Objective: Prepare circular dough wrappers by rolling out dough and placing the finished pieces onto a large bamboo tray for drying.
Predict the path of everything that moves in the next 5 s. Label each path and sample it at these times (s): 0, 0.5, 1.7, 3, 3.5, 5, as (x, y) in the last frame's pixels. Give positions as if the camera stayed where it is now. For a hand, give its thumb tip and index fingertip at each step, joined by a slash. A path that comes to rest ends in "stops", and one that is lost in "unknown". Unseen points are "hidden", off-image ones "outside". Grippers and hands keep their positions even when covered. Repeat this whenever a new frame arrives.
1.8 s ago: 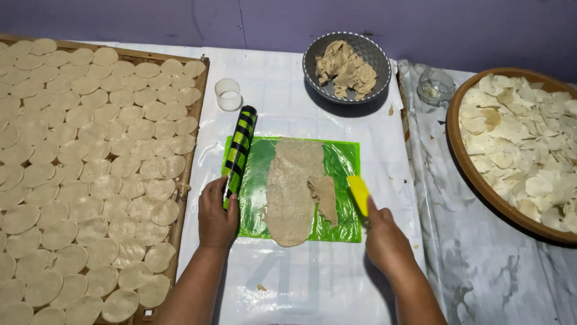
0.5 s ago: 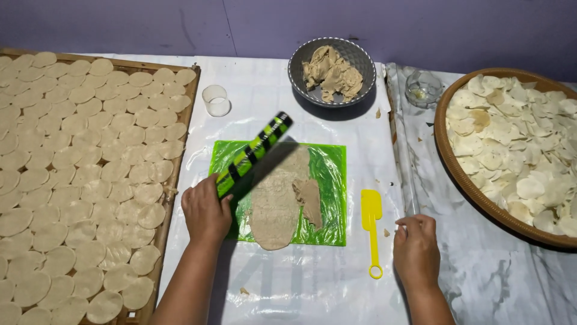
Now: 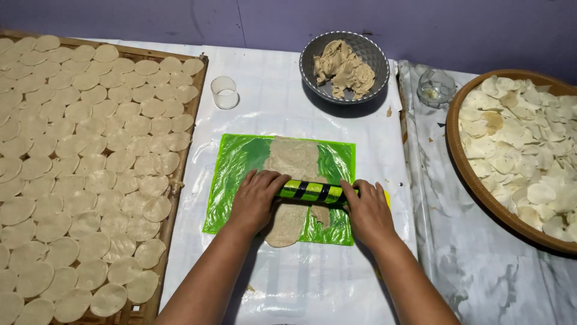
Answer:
green and black striped rolling pin: (308, 191) (310, 177) (315, 190) (305, 231) (293, 261) (304, 139)
flattened sheet of dough: (291, 185) (296, 190) (300, 193) (299, 197) (293, 204) (298, 192)
left hand: (284, 201)/(289, 176) (292, 150)/(289, 138) (289, 174)/(286, 153) (285, 206)/(281, 180) (269, 268)/(270, 240) (293, 98)/(283, 88)
right hand: (345, 206)/(341, 182) (339, 161)/(349, 149) (343, 174)/(353, 164) (331, 212)/(336, 195) (331, 278)/(325, 246) (323, 144)/(336, 135)

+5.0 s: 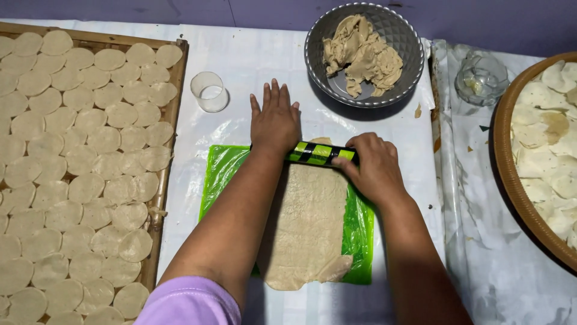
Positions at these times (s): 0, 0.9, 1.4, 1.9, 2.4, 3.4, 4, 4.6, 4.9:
green and black striped rolling pin: (311, 153) (318, 166) (319, 148) (365, 226) (353, 257) (416, 215) (319, 244) (302, 249) (309, 250)
flattened sheet of dough: (305, 215) (305, 216) (304, 217) (306, 235) (308, 255) (308, 256) (309, 247) (305, 225) (307, 220)
left hand: (296, 103)/(284, 88) (294, 155)/(287, 136) (291, 109)/(281, 85) (299, 267)/(297, 232) (299, 297)/(296, 266) outside (300, 274)/(301, 253) (261, 239)/(258, 216) (276, 219)/(269, 194)
right hand: (335, 161)/(350, 147) (338, 159)/(352, 149) (341, 165)/(348, 133) (380, 272)/(401, 239) (373, 300)/(394, 274) (419, 255)/(449, 238) (351, 264)/(354, 233) (332, 237)/(349, 211) (335, 226)/(353, 202)

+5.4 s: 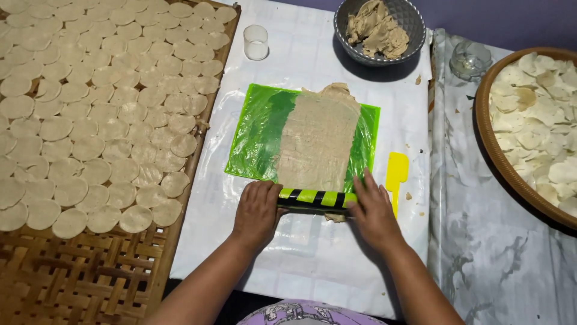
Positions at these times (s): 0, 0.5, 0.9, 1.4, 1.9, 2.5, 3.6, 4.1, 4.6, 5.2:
green and black striped rolling pin: (312, 200) (238, 123) (235, 120) (234, 118) (237, 118) (238, 117) (243, 106) stops
yellow plastic spatula: (396, 181) (399, 184) (320, 196) (345, 199) (378, 236) (313, 213) (377, 186) (358, 163) (338, 90) (381, 107)
left hand: (289, 208)/(281, 183) (231, 168)/(210, 158) (232, 162)/(226, 144) (232, 162)/(230, 143) (232, 166)/(231, 144) (234, 163)/(233, 143) (239, 156)/(239, 134) stops
right hand: (348, 198)/(355, 177) (402, 204)/(406, 186) (319, 199)/(316, 199) (341, 204)/(340, 204) (377, 236)/(387, 239) (312, 218)/(314, 221) (377, 194)/(376, 186) (368, 187)/(362, 161) (338, 91)/(334, 98) (384, 110)/(379, 114)

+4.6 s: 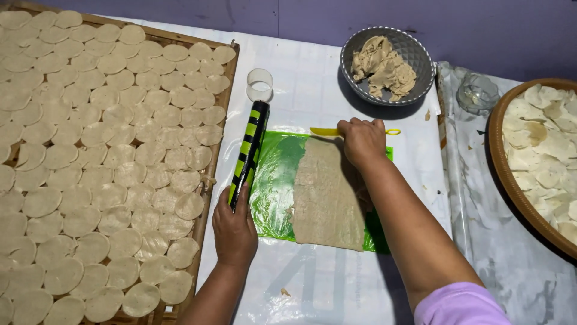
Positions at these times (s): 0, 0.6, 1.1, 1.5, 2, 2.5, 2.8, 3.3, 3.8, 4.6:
green and black striped rolling pin: (247, 155) (249, 153) (248, 155) (249, 155) (245, 155) (251, 121) (258, 124) (369, 204) (364, 196) (364, 187)
yellow plastic spatula: (347, 132) (391, 144) (400, 143) (357, 127) (382, 182) (378, 210) (489, 232) (492, 254) stops
left hand: (248, 207)/(247, 184) (248, 209)/(245, 183) (247, 211)/(245, 185) (247, 213)/(244, 185) (244, 208)/(242, 184) (251, 163)/(229, 141) (246, 165)/(233, 152) (319, 217)/(327, 189) (349, 195)/(341, 172) (348, 174)/(341, 158)
right hand: (346, 130)/(341, 137) (393, 146)/(387, 148) (390, 138)/(401, 140) (355, 127)/(359, 140) (398, 197)/(388, 186) (398, 233)/(380, 207) (492, 252)/(499, 227) (406, 222)/(402, 183) (383, 199)/(396, 179) (391, 178)/(399, 165)

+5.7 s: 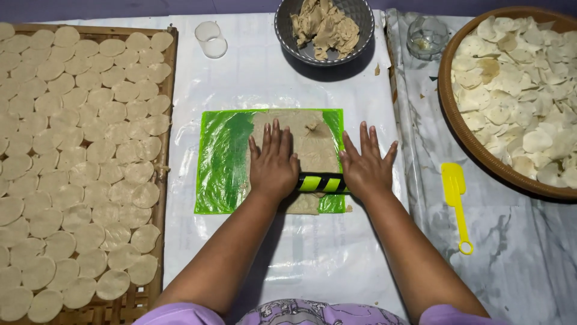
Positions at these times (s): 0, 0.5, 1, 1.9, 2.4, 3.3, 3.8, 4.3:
green and black striped rolling pin: (317, 183) (314, 220) (313, 157) (321, 113) (324, 96) (319, 107) (321, 105) (310, 180)
flattened sheet of dough: (293, 162) (290, 164) (292, 161) (300, 157) (304, 162) (305, 168) (304, 159) (299, 166)
left hand: (296, 154)/(286, 129) (288, 226)/(289, 205) (291, 156)/(281, 132) (292, 77)/(285, 58) (293, 75)/(287, 57) (302, 80)/(289, 72) (278, 63)/(263, 45) (290, 148)/(278, 123)
right hand: (341, 149)/(346, 133) (353, 232)/(344, 205) (324, 167)/(346, 143) (343, 86)/(351, 77) (349, 96)/(354, 84) (333, 83)/(344, 77) (351, 123)/(358, 107) (328, 150)/(337, 135)

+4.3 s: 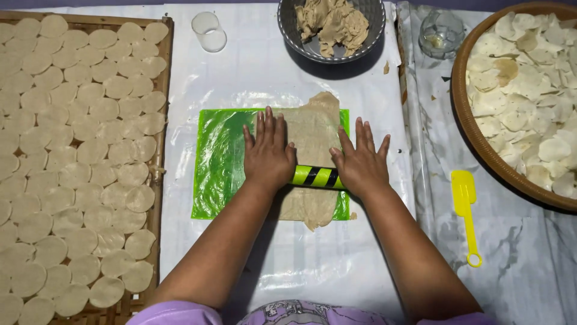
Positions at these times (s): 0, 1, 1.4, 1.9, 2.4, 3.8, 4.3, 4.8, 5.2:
green and black striped rolling pin: (312, 177) (321, 233) (239, 165) (220, 182) stops
yellow plastic spatula: (466, 211) (467, 204) (445, 207) (335, 213) (377, 225) (370, 144) (334, 109) (387, 111) (345, 105)
flattened sheet of dough: (301, 162) (293, 183) stops
left hand: (293, 143)/(280, 117) (279, 246)/(276, 224) (239, 203)/(219, 188) (225, 226)/(206, 208) (222, 227)/(206, 212) (223, 226)/(204, 209) stops
right hand: (332, 147)/(341, 131) (473, 237)/(473, 212) (446, 227)/(448, 225) (324, 230)/(322, 232) (372, 240)/(370, 238) (369, 155)/(363, 150) (328, 116)/(325, 115) (381, 115)/(387, 114) (331, 109)/(346, 110)

